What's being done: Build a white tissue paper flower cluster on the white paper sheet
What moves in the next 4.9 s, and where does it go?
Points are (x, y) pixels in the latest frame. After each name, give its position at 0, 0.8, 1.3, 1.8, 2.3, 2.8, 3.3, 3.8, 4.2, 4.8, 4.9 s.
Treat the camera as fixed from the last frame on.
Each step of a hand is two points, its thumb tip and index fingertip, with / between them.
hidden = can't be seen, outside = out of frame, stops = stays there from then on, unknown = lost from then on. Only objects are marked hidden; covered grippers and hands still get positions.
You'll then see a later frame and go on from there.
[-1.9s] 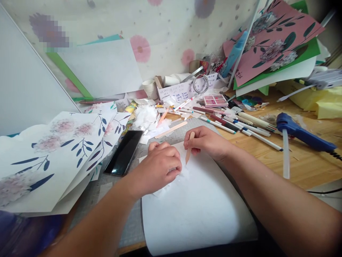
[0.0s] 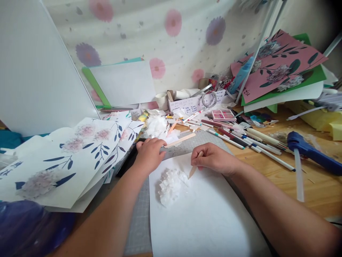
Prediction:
flat pointed wooden stick: (194, 166) (194, 167) (193, 167) (194, 166) (195, 164) (198, 164) (222, 185) (207, 190) (201, 190) (213, 186) (213, 187)
heap of loose white tissue pieces: (156, 126) (158, 126) (159, 124) (179, 145) stops
left hand: (163, 151)/(166, 147) (157, 136)/(154, 128) (160, 127)/(158, 123) (170, 157)/(173, 138) (169, 153)/(171, 157) (192, 188)/(193, 193) (187, 185)/(186, 193) (181, 183)/(182, 192) (181, 186)/(187, 195) (183, 185)/(195, 188) (183, 185)/(191, 190)
right hand: (192, 165)/(195, 166) (193, 164)/(194, 166) (191, 164)/(193, 165) (192, 164)/(193, 166) (192, 163)/(194, 165) (195, 160)/(198, 163) (218, 180)/(219, 186) (206, 189)/(201, 192) (205, 191)/(199, 194) (213, 185)/(212, 191) (213, 185)/(212, 191)

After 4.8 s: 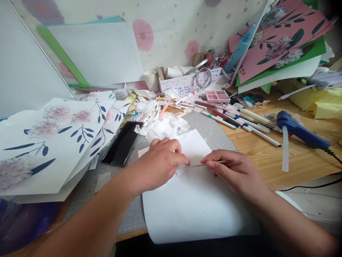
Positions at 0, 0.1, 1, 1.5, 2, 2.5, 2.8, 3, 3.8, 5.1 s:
flat pointed wooden stick: (206, 164) (206, 165) (202, 165) (200, 164) (195, 164) (202, 175) (188, 175) (188, 173) (205, 159) (188, 171)
left hand: (175, 166)/(187, 168) (175, 166)/(183, 170) (160, 135)/(163, 135) (161, 134)/(166, 133) (173, 164)/(172, 169) (171, 170)/(174, 175) (170, 169)/(175, 173) (170, 170)/(174, 174) (156, 143)/(159, 141) (163, 145)/(165, 148)
right hand: (205, 163)/(204, 169) (206, 163)/(205, 169) (198, 165)/(193, 169) (198, 165)/(192, 170) (198, 165)/(193, 169) (208, 175)/(201, 179) (196, 178)/(189, 180) (197, 178)/(192, 182) (210, 158)/(206, 163) (198, 171)/(190, 174)

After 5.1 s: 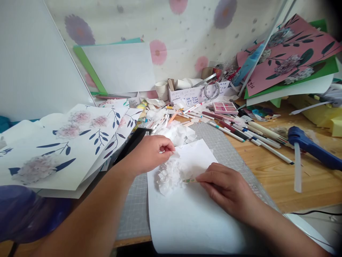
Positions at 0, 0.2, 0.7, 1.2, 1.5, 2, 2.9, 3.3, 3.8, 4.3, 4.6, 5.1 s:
flat pointed wooden stick: (194, 181) (196, 180) (201, 180) (190, 184) (190, 184) (193, 184) (189, 185) (188, 186) (186, 185) (193, 180) (188, 182) (188, 183)
small white tissue piece: (175, 154) (181, 170) (183, 180) (181, 180) (178, 174) (182, 181) hidden hidden hidden hidden hidden hidden
left hand: (171, 153)/(173, 155) (174, 167)/(174, 169) (175, 180)/(172, 182) (173, 176)/(173, 179) (178, 177)/(183, 174) (171, 186)/(178, 192) (168, 183)/(166, 194) (178, 173)/(173, 174) (172, 175)/(177, 176) (170, 182)/(175, 192) (170, 169)/(174, 174) (181, 144)/(179, 141)
right hand: (205, 182)/(196, 184) (207, 181)/(198, 184) (212, 181)/(202, 183) (200, 190)/(194, 191) (201, 192)/(193, 194) (204, 189)/(198, 193) (196, 191)/(197, 202) (193, 195)/(191, 200) (191, 193)/(188, 196) (200, 188)/(194, 188) (196, 193)/(187, 192) (197, 189)/(191, 193)

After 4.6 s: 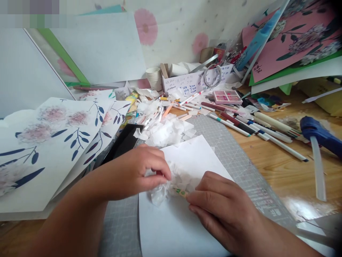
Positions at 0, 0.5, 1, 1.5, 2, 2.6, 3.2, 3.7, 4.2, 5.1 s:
flat pointed wooden stick: (185, 193) (186, 196) (187, 195) (185, 196) (187, 196) (189, 198) (193, 190) (184, 192) (194, 189) (189, 194)
left hand: (163, 176)/(168, 183) (176, 143)/(175, 139) (171, 138)/(171, 142) (177, 138)/(176, 135) (163, 140)/(166, 138) (167, 173)/(171, 178) (166, 181)/(166, 191) (168, 180)/(174, 183) (164, 184)/(165, 197) (173, 144)/(174, 147)
right hand: (195, 208)/(185, 206) (197, 204)/(189, 209) (196, 203)/(185, 206) (195, 206)/(187, 208) (196, 206)/(188, 208) (203, 207)/(195, 212) (199, 194)/(195, 197) (190, 201)/(189, 210) (202, 193)/(195, 198) (197, 200)/(192, 207)

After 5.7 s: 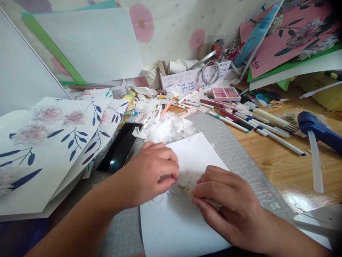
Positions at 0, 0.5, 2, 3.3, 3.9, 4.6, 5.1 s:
flat pointed wooden stick: (190, 191) (189, 185) (198, 188) (191, 186) (201, 183) (191, 187) (191, 188)
left hand: (171, 175)/(172, 184) (171, 178)/(172, 185) (190, 140)/(188, 140) (171, 178)/(168, 184) (167, 182)/(167, 192) (170, 166)/(170, 162) (175, 175)/(177, 184)
right hand: (201, 198)/(195, 204) (197, 190)/(192, 195) (204, 191)/(202, 201) (199, 187)/(192, 194) (204, 182)/(199, 190) (197, 190)/(191, 195) (200, 192)/(194, 197)

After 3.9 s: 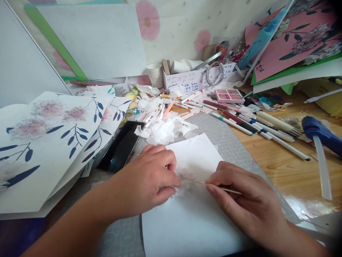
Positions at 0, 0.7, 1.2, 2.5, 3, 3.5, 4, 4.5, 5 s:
flat pointed wooden stick: (207, 185) (196, 189) (196, 190) (211, 181) (204, 187) (198, 186) stops
left hand: (170, 183)/(170, 193) (173, 166)/(173, 163) (179, 176)/(181, 185) (172, 182)/(174, 191) (172, 185)/(176, 193) (173, 153)/(177, 156) (179, 130)/(184, 128) (174, 128)/(176, 131) (174, 168)/(176, 177)
right hand: (210, 185)/(205, 193) (202, 192)/(197, 198) (205, 195)/(199, 200) (212, 179)/(213, 191) (211, 185)/(208, 195) (204, 187)/(202, 196) (207, 188)/(207, 200) (206, 188)/(205, 197) (205, 188)/(201, 195)

